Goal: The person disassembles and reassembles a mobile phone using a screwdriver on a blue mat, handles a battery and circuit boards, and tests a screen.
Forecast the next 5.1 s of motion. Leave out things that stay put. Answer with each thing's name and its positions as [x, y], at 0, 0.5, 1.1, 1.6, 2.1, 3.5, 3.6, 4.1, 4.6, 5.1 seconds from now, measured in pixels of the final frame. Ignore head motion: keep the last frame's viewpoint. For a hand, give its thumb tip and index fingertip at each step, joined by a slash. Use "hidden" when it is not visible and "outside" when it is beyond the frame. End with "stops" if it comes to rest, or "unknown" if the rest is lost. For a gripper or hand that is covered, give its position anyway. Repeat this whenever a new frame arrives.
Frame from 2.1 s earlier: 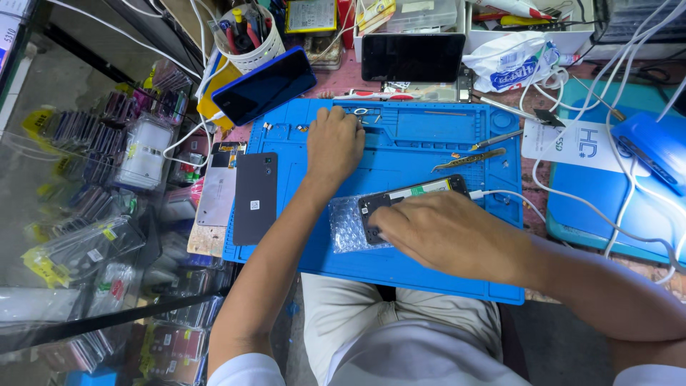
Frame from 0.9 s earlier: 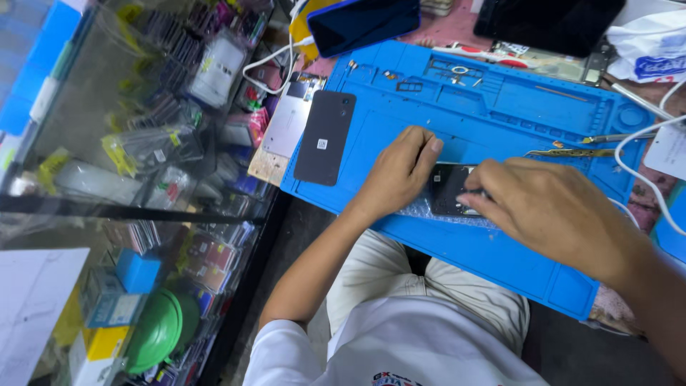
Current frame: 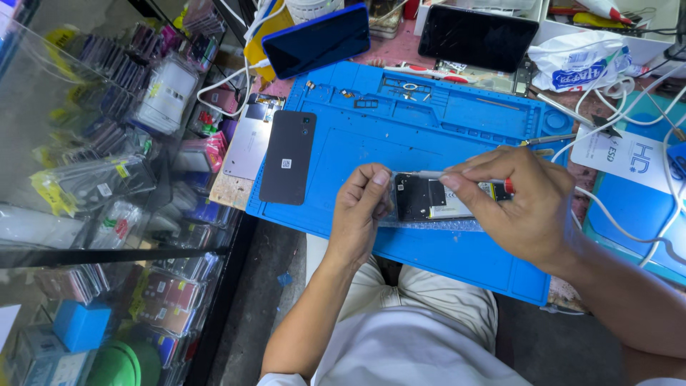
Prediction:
silver precision screwdriver with red cap: [452, 178] [452, 182] [445, 183] [442, 184] [425, 157] hidden hidden hidden hidden hidden
left hand: [382, 175]/[388, 179] [380, 171]/[386, 180] [382, 173]/[387, 180] [384, 185]/[386, 184] [392, 193]/[406, 174] [406, 122]/[409, 110] [410, 121]/[415, 110] [415, 117]/[411, 111] stops
right hand: [448, 180]/[477, 174] [445, 185]/[470, 181] [438, 188]/[465, 185] [439, 194]/[458, 180] [408, 164]/[422, 145] [412, 169]/[405, 137] [418, 171]/[410, 134] [422, 165]/[421, 151] [419, 163]/[423, 156] [427, 158]/[429, 147]

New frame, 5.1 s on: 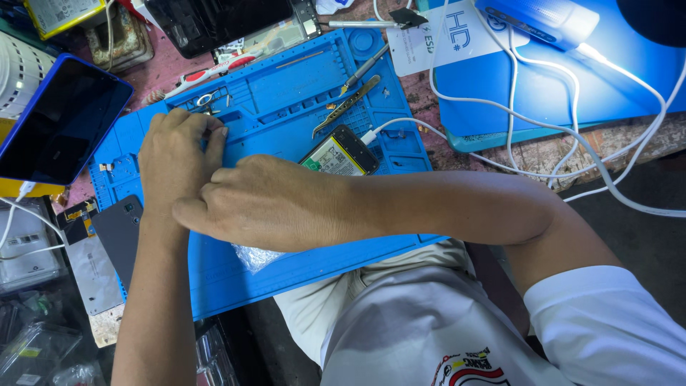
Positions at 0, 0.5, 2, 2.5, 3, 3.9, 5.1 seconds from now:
left hand: [223, 136]/[214, 132] [238, 160]/[212, 126] [164, 124]/[182, 119] unknown

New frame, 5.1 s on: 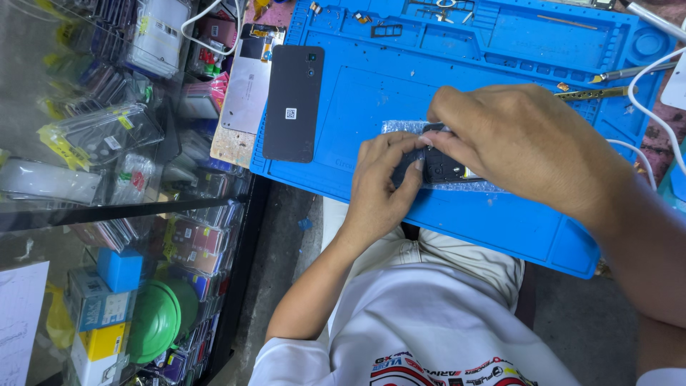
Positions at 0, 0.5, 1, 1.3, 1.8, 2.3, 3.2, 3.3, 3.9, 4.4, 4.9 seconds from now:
silver precision screwdriver with red cap: [445, 130] [442, 134] [453, 122] hidden hidden hidden [476, 124] [477, 120] [485, 125] hidden hidden
left hand: [418, 166]/[425, 142] [424, 154]/[423, 142] [384, 144]/[396, 149] [385, 147]/[388, 143] [379, 148]/[387, 140] [352, 144]/[362, 159] [384, 123]/[392, 124] [384, 121]/[390, 129] [377, 125]/[382, 130] [421, 185]/[436, 164] [418, 188]/[438, 165]
right hand: [432, 146]/[450, 126] [436, 150]/[438, 129] [432, 129]/[441, 101] [427, 138]/[431, 107] [435, 145]/[439, 114] [432, 143]/[437, 112] [463, 120]/[510, 98] [460, 122]/[510, 101] [470, 132]/[513, 106] [450, 175]/[470, 155] [446, 188]/[464, 170]

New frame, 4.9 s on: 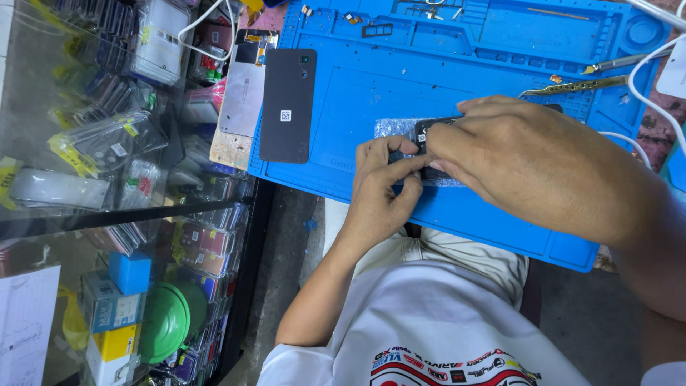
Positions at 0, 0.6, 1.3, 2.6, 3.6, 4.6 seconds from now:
silver precision screwdriver with red cap: hidden hidden [449, 127] [473, 128] [495, 187] [452, 164]
left hand: [413, 180]/[432, 157] [414, 177]/[430, 158] [419, 179]/[420, 144] [375, 127]/[388, 134] [425, 196]/[440, 177] [433, 192]/[426, 138]
right hand: [438, 178]/[455, 159] [436, 166]/[460, 145] [432, 148]/[442, 120] [473, 149]/[508, 123] [488, 196]/[511, 178] [464, 185]/[466, 163]

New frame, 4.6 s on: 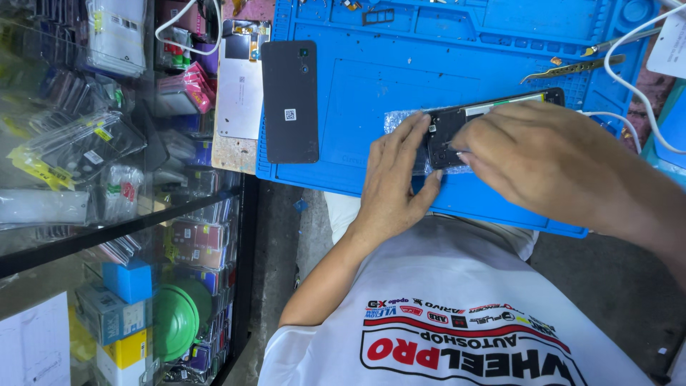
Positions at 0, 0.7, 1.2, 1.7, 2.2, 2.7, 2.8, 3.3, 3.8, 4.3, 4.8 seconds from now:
silver precision screwdriver with red cap: [459, 148] [510, 146] [509, 174] [507, 152] [486, 149] [465, 155] [464, 154] [447, 151] hidden hidden hidden
left hand: [436, 175]/[426, 120] [418, 156]/[436, 160] [424, 170]/[424, 176] [430, 176]/[419, 122] [438, 177]/[420, 107] [438, 177]/[420, 108] [438, 177]/[420, 108] [439, 177]/[418, 109] [414, 109]/[419, 70] [421, 38]/[421, 27] [429, 26]/[424, 20]
right hand: [472, 169]/[473, 147] [515, 149]/[539, 133] [508, 179]/[538, 164] [504, 166]/[529, 138] [478, 162]/[489, 134] [465, 171]/[475, 151] [463, 170]/[472, 149] [450, 168]/[451, 141] [453, 175]/[447, 141] [456, 177]/[442, 153] [448, 172]/[439, 145]

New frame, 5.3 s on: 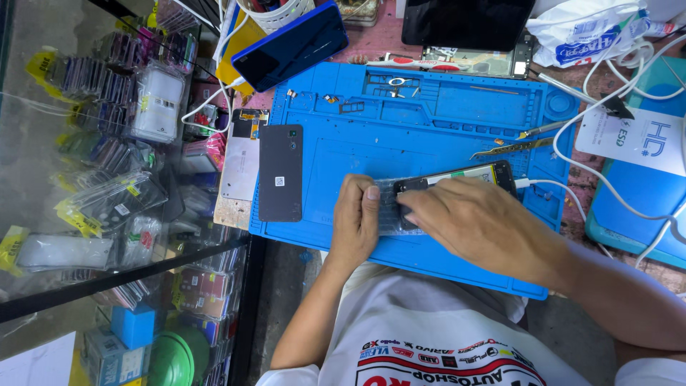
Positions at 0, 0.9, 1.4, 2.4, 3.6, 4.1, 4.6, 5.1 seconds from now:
silver precision screwdriver with red cap: hidden [434, 197] [421, 208] [413, 210] hidden hidden hidden hidden
left hand: [374, 186]/[375, 192] [370, 187]/[373, 190] [376, 202]/[378, 201] [387, 222]/[389, 187] [406, 119]/[421, 104] [416, 112]/[412, 102] [381, 97]/[374, 107] [370, 180]/[366, 179]
right hand: [418, 227]/[406, 198] [424, 197]/[453, 191] [421, 216]/[441, 203] [410, 221]/[405, 198] [419, 237]/[391, 204] [409, 230]/[393, 202] [408, 234]/[389, 204] [411, 235]/[394, 209]

